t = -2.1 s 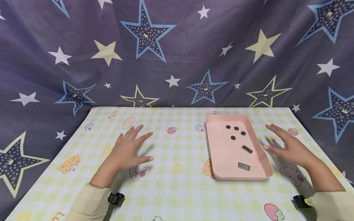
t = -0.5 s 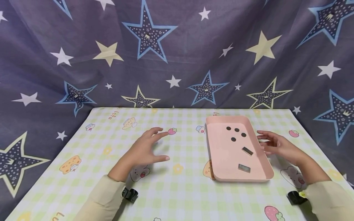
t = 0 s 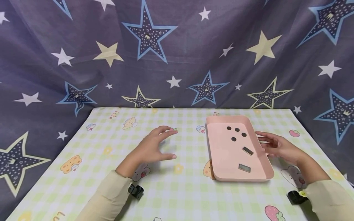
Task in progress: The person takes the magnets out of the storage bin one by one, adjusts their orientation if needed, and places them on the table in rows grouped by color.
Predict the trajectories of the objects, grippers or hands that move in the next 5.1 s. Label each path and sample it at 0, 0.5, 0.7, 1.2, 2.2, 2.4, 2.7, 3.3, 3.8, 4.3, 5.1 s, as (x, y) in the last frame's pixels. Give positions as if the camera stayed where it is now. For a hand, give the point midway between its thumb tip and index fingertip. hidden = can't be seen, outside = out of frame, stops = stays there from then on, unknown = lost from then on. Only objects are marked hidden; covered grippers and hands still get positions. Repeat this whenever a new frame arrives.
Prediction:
left hand: (172, 143) (177, 144) (180, 143) (186, 143) (203, 144) (206, 145) (211, 146) (222, 145) (230, 146) (238, 147) (245, 144)

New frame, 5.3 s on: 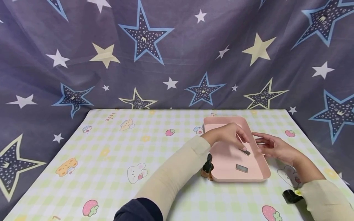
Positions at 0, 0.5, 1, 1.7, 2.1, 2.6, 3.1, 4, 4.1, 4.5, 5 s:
rectangular silver magnet: (242, 168) (242, 168) (242, 168) (242, 168) (242, 168) (242, 170) (245, 157) (239, 144) (238, 144) (233, 143) (227, 141)
left hand: (241, 145) (246, 151) (240, 164) (234, 164) (233, 165) (234, 165) (236, 154) (230, 142) (229, 142) (225, 141) (218, 139)

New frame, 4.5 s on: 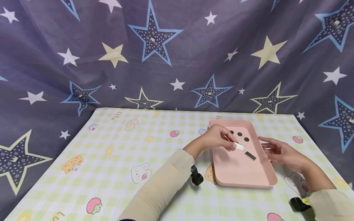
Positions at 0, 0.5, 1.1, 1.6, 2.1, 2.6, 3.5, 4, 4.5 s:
rectangular silver magnet: (239, 147) (233, 144) (224, 143) (214, 140) (205, 140) (196, 139) (190, 140) stops
left hand: (231, 144) (225, 142) (216, 140) (206, 138) (197, 138) (190, 137) (184, 139) (182, 141) (182, 142)

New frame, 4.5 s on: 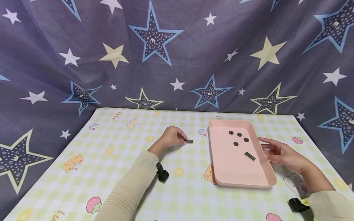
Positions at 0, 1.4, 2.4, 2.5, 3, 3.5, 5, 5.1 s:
left hand: (182, 142) (190, 133) (207, 132) (209, 132) (220, 134) (231, 136) (247, 139) (246, 140)

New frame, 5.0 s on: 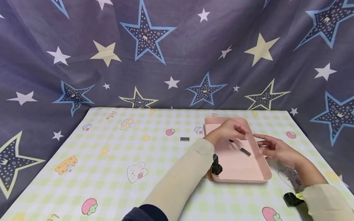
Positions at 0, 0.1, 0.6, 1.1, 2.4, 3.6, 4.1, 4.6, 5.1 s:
rectangular silver magnet: (246, 152) (246, 152) (246, 152) (245, 152) (245, 153) (246, 144) (243, 144) (239, 143) (232, 141)
left hand: (242, 135) (241, 137) (240, 146) (238, 150) (237, 151) (239, 142) (236, 142) (232, 141) (225, 139)

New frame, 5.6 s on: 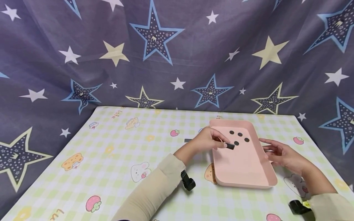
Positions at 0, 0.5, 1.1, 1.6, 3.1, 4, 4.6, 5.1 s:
rectangular silver magnet: (230, 146) (222, 148) (213, 147) (206, 145) (178, 140) (168, 139) stops
left hand: (223, 144) (215, 146) (206, 144) (199, 143) (172, 138) (162, 137) stops

